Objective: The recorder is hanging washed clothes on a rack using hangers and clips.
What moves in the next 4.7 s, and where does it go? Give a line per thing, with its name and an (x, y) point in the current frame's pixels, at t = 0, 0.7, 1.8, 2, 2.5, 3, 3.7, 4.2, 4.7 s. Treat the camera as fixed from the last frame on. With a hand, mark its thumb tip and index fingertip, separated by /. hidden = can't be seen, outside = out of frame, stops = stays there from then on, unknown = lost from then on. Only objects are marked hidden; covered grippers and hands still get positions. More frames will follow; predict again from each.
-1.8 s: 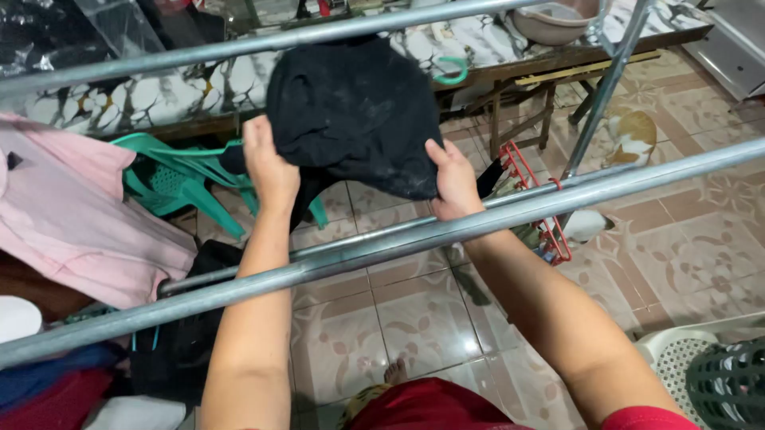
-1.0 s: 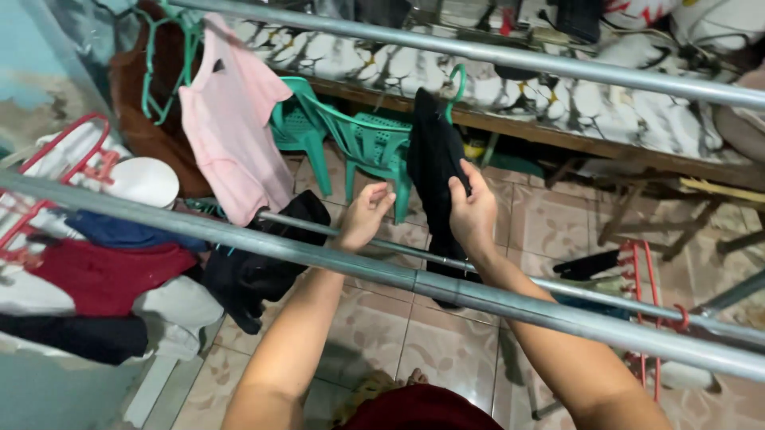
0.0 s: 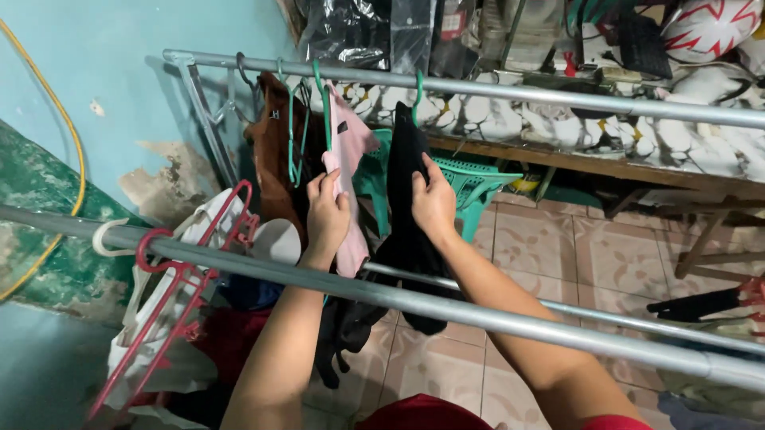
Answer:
black garment on teal hanger: (404, 179) (388, 170) hidden hidden hidden hidden hidden hidden hidden
left hand: (346, 193)/(336, 170) (347, 193)/(345, 171) outside outside outside outside unknown
right hand: (416, 175)/(425, 154) (400, 178)/(414, 148) outside outside outside outside outside outside outside

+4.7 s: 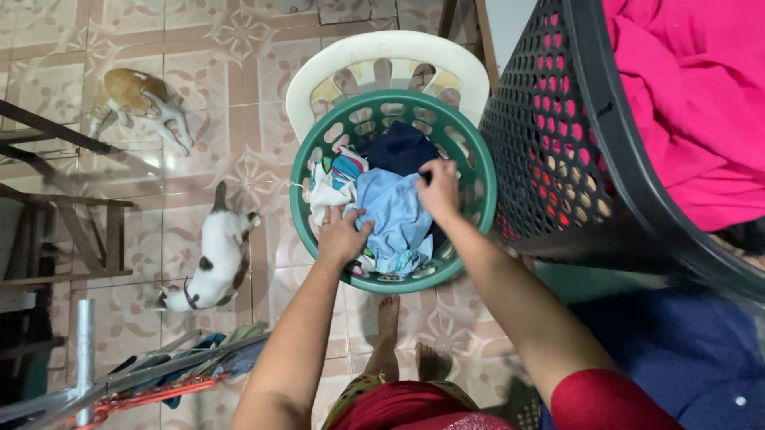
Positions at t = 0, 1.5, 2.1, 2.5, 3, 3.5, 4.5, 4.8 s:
navy blue blouse: (400, 149) (455, 192) (425, 186) (480, 159) (423, 269) (386, 377) (400, 409) outside
light blue shorts: (394, 217) (378, 242) stops
left hand: (373, 223)/(363, 209) (465, 183)/(465, 177) (406, 207)/(392, 197) (443, 271)/(436, 220) (439, 266)/(436, 207) (419, 413)/(410, 351) (384, 385)/(365, 340) outside/(340, 387)
right hand: (416, 180)/(422, 169) (439, 217)/(462, 183) (480, 161)/(480, 156) (501, 162)/(513, 140) (468, 320)/(432, 297) (477, 262)/(456, 248) outside (434, 406)/(408, 336)

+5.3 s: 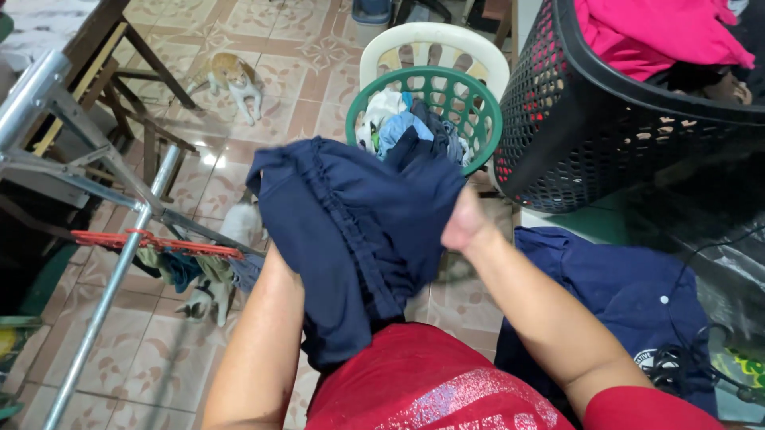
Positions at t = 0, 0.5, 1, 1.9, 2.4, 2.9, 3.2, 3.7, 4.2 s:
navy blue blouse: (353, 233) (351, 224) (370, 226) (419, 204) (368, 219) (422, 227) (408, 192) (344, 231) (366, 253)
left hand: (283, 158)/(349, 148) (282, 173)/(348, 157) (286, 180)/(337, 181) (433, 223)/(388, 167) (325, 124)/(343, 127) (438, 238)/(426, 202) (354, 168)/(369, 151) (352, 196)/(358, 188) (358, 230)/(371, 229)
right hand: (438, 168)/(407, 176) (432, 210)/(415, 170) (449, 155)/(451, 156) (435, 130)/(440, 125) (402, 261)/(395, 234) (423, 166)/(405, 173) (444, 154)/(440, 133) (370, 198)/(362, 186) (410, 231)/(414, 206)

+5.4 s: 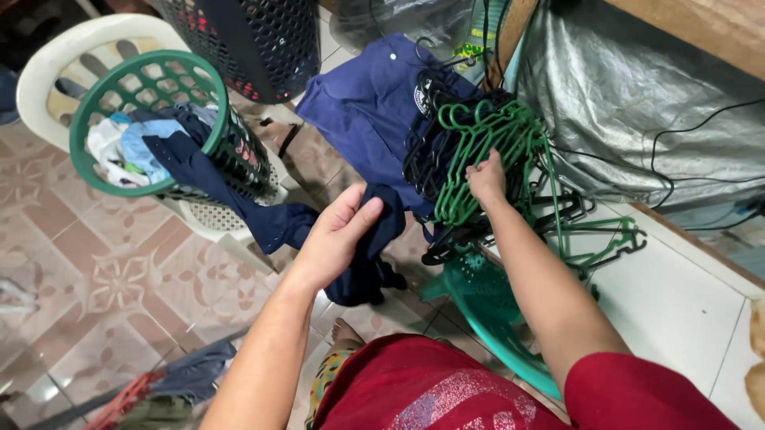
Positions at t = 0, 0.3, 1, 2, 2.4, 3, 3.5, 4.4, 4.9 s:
navy blue blouse: (359, 251) (372, 272) (378, 342) (366, 284) (345, 296) (338, 297) (308, 321) outside outside
green plastic hanger: (478, 149) (461, 142) (269, 202) (280, 280) (322, 263) (320, 235) (288, 245) outside outside
left hand: (376, 204)/(389, 204) (392, 240)/(396, 235) (381, 294)/(371, 291) (250, 271)/(240, 264) (166, 306)/(215, 284) (330, 294)/(293, 282) (125, 380)/(115, 371) outside outside
right hand: (467, 172)/(491, 149) (451, 201)/(460, 159) (275, 201)/(254, 167) (320, 280)/(283, 269) (360, 264)/(325, 252) (333, 241)/(309, 225) (310, 239)/(297, 241) (208, 349)/(153, 338) (147, 386)/(125, 396)

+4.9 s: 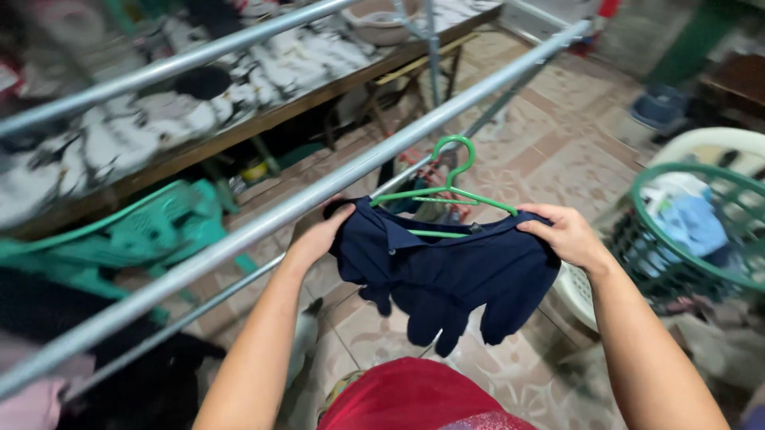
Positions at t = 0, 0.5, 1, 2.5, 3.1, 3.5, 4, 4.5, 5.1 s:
black garment on teal hanger: (72, 334) (72, 334) (72, 334) (72, 334) outside outside outside outside outside
navy blue blouse: (442, 272) (377, 290) (334, 274) (144, 257) outside outside outside outside (3, 285)
green plastic hanger: (446, 195) (368, 217) (297, 187) (23, 198) outside outside outside outside outside
left hand: (350, 207)/(342, 198) (329, 334)/(307, 308) (351, 290)/(325, 294) (173, 285)/(158, 285) outside outside outside outside (141, 239)/(118, 211)
right hand: (522, 226)/(514, 212) (441, 227)/(427, 223) (381, 221)/(363, 223) (127, 213)/(124, 200) (23, 239)/(15, 223) outside outside (3, 268)/outside (145, 208)/(147, 163)

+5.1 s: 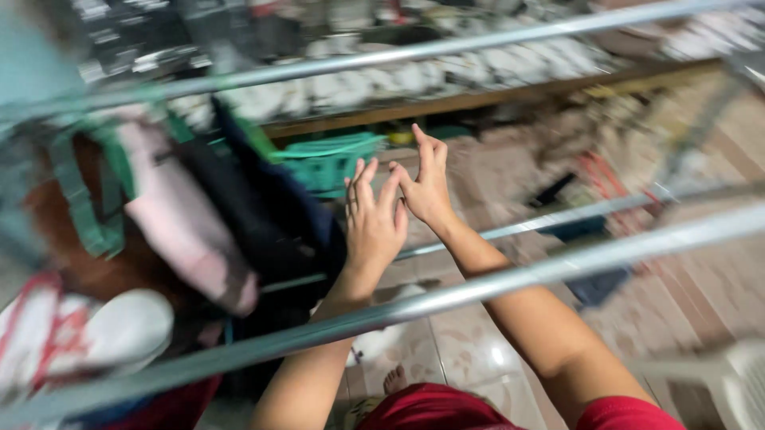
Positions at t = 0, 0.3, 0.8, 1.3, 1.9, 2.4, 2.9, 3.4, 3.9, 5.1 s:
left hand: (399, 200)/(400, 168) (539, 236)/(550, 203) outside outside outside outside outside outside outside outside
right hand: (393, 166)/(416, 124) (557, 212)/(591, 185) outside outside outside outside outside outside outside outside

